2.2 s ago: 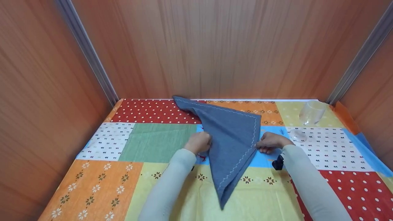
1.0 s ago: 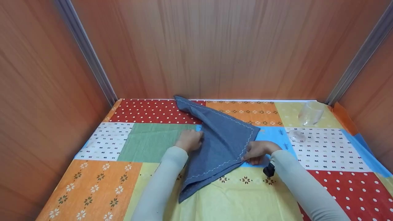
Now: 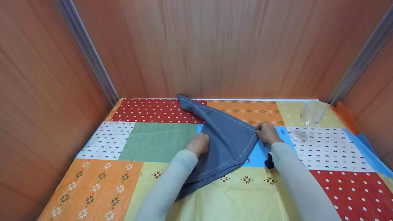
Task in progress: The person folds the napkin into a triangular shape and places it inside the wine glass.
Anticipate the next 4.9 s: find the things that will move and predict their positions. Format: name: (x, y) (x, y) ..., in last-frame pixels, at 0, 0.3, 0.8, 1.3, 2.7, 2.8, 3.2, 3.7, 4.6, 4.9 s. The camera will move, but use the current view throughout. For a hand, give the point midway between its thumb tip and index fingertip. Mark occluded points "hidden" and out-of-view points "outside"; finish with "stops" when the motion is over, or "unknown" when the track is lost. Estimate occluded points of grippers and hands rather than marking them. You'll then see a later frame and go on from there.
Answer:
left hand: (202, 144) (200, 142) (197, 140) (192, 138) (191, 138) (192, 138) stops
right hand: (253, 131) (256, 132) (261, 141) (263, 148) (258, 158) (256, 152) (252, 140) (251, 141) (251, 157) (250, 157)

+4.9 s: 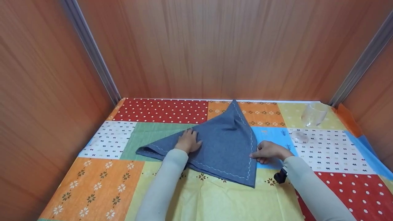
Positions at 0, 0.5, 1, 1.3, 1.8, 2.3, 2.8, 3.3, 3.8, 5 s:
left hand: (196, 137) (198, 141) (198, 141) (197, 140) (197, 139) (201, 142) (200, 142) (200, 139) (197, 138) (183, 140)
right hand: (251, 158) (252, 141) (253, 145) (255, 149) (255, 154) (255, 141) (259, 146) (261, 150) (262, 150) (254, 150)

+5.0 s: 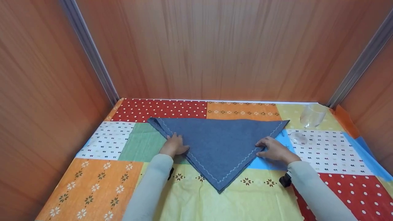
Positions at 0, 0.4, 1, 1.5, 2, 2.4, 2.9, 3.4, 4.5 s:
left hand: (182, 141) (182, 138) (177, 135) (177, 141) (177, 138) (182, 138) (195, 156) (209, 178) (213, 183)
right hand: (253, 151) (253, 150) (253, 150) (253, 150) (253, 149) (253, 148) (253, 148) (253, 148) (224, 178)

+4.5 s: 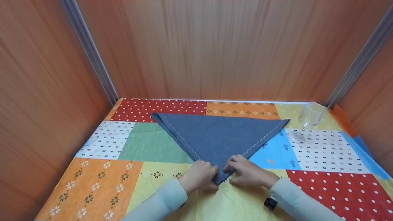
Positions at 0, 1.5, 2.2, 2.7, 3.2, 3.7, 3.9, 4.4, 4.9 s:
left hand: (213, 182) (211, 175) (216, 174) (213, 175) (215, 171) (213, 167) (211, 167) (211, 166) (211, 171)
right hand: (224, 177) (218, 179) (218, 174) (217, 175) (217, 172) (217, 168) stops

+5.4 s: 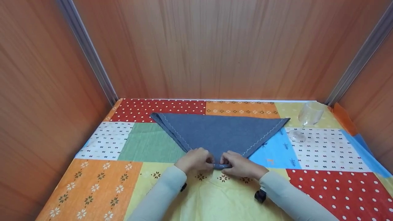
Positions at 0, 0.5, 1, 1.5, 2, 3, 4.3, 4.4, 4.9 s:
left hand: (210, 167) (210, 164) (210, 159) (208, 159) (207, 162) (206, 161) (205, 150) (205, 151) (205, 156)
right hand: (219, 169) (219, 166) (220, 160) (221, 160) (222, 161) (224, 163) (225, 152) (225, 153) (226, 159)

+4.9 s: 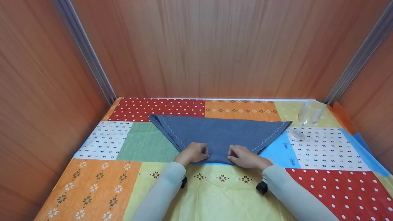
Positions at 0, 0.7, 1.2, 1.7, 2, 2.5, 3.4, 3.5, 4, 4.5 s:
left hand: (204, 155) (205, 165) (204, 168) (204, 169) (205, 170) (204, 166) (203, 156) stops
right hand: (225, 158) (227, 166) (227, 166) (226, 170) (228, 172) (227, 168) (228, 158) stops

